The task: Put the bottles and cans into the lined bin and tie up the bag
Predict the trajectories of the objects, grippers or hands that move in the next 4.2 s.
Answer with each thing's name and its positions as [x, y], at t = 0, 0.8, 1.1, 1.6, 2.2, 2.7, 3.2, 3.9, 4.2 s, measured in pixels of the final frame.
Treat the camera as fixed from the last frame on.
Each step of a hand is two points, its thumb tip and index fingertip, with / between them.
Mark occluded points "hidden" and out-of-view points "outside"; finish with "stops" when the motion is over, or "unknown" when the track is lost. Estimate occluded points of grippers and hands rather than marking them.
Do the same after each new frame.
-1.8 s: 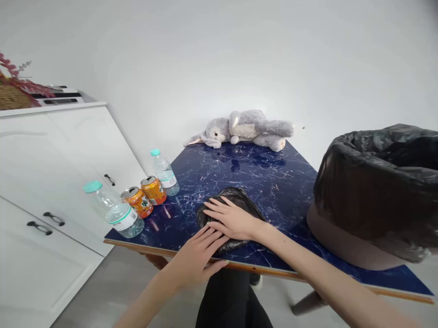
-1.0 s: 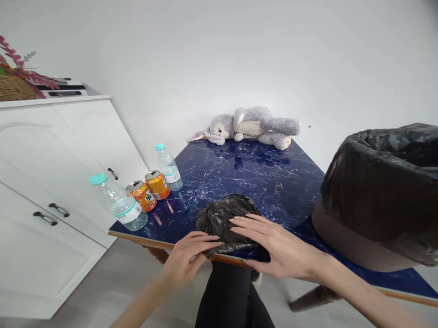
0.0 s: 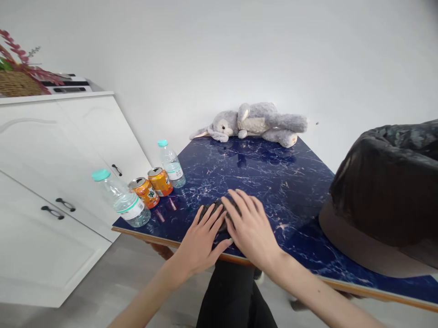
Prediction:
folded black plastic bag: [222, 221] [222, 217] [229, 206] [292, 180] [302, 178] stops
left hand: [229, 241]/[230, 213] [186, 197]/[196, 196] [185, 200]/[195, 198] [187, 201]/[196, 198] [192, 204]/[199, 202] [217, 213]/[216, 198] stops
right hand: [232, 215]/[222, 197] [197, 267]/[202, 233] [207, 239]/[215, 214] [268, 183]/[279, 181] [266, 189]/[277, 178] [259, 218]/[262, 201] stops

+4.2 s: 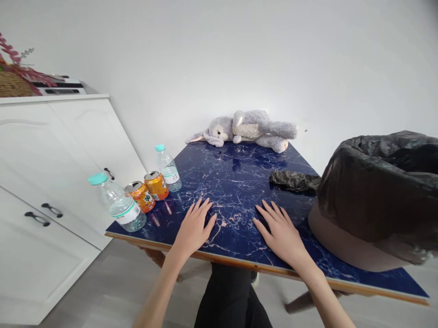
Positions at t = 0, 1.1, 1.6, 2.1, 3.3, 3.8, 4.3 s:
taupe plastic bin: [373, 219] [373, 219] [318, 208] [265, 197] [255, 201] stops
black bin liner: [382, 192] [382, 192] [382, 192] [273, 178] [261, 181] stops
clear bottle with teal cap: [121, 204] [121, 204] [121, 204] [121, 204] hidden [215, 94] [232, 175]

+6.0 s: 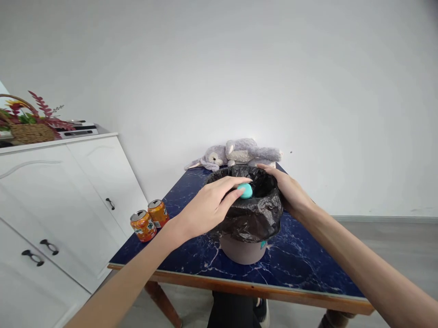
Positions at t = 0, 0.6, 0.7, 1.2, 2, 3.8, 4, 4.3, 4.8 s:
black bin liner: [245, 206] [245, 206] [245, 206] [245, 206] [245, 206] [245, 206] [243, 210] [243, 207] [242, 179]
left hand: [242, 189]/[255, 182] [152, 206]/[139, 196] [152, 212]/[138, 205] [167, 206]/[149, 170] [171, 183]/[166, 176] [203, 196]/[208, 205] [203, 204]/[214, 221] [201, 185]/[204, 189] [199, 162]/[190, 164]
right hand: [264, 171]/[254, 164] [269, 175]/[257, 171] [270, 175]/[259, 175] stops

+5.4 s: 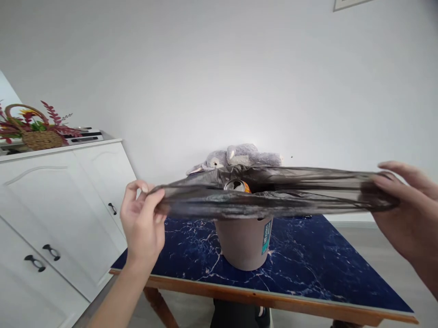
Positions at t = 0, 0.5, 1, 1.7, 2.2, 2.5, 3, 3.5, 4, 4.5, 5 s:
black bin liner: [257, 196] [248, 213] [253, 215] [257, 217] [255, 217] [259, 206] [248, 180] [242, 186] [235, 190] [239, 181] [241, 182]
left hand: [169, 192]/[147, 193] [169, 188]/[178, 190] [209, 201]/[191, 208] [188, 261]/[183, 272] [216, 256]/[198, 195] [228, 212]/[234, 186] [197, 159]/[203, 168] [245, 176]/[236, 159] [223, 155]/[226, 161] [242, 171]/[246, 180] [239, 188]/[232, 176]
right hand: [368, 179]/[376, 167] [344, 181]/[320, 190] [316, 197]/[322, 200] [347, 219]/[343, 217] [289, 235]/[293, 233] [284, 208]/[274, 209] [305, 142]/[299, 149] [243, 141]/[244, 172] [236, 159]/[243, 173] [216, 188]/[223, 187] [222, 157]/[231, 173]

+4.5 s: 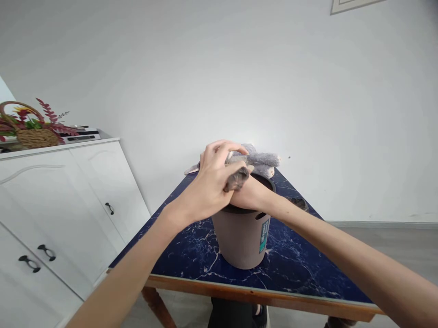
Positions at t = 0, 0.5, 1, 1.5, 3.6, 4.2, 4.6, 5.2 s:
taupe plastic bin: [242, 229] [242, 229] [242, 229] [242, 229] [242, 229] [242, 229] [242, 229] [242, 217]
black bin liner: [237, 180] [240, 182] [247, 185] [239, 186] [351, 217] [311, 227] [307, 230] [307, 230]
left hand: [241, 171]/[245, 180] [238, 187]/[231, 176] [228, 178]/[231, 191] [236, 158]/[236, 177] [198, 234]/[199, 238] [199, 233]/[200, 237] [197, 228]/[193, 224] [247, 279]/[250, 288]
right hand: [215, 187]/[221, 186] [221, 157]/[230, 173] [251, 172]/[241, 169] [247, 164]/[235, 172] [389, 207]/[401, 206] [338, 224]/[342, 225] [363, 236]/[372, 229] [268, 262]/[260, 256]

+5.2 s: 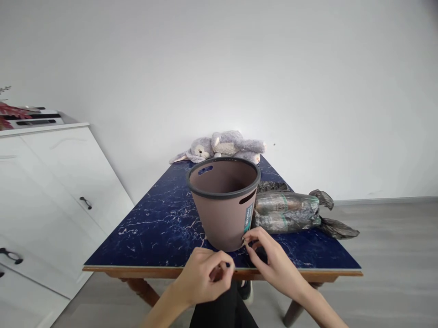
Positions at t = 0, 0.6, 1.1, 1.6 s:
folded black plastic bag: [273, 187] [273, 187] [273, 187] [259, 189]
taupe plastic bin: [224, 205] [208, 191] stops
left hand: [230, 265]/[233, 273] [191, 221]/[192, 230] [189, 223]/[190, 231] [188, 224]/[190, 233]
right hand: [250, 247]/[243, 241] [229, 240]/[221, 232] [252, 202]/[244, 202] [260, 191]/[269, 196]

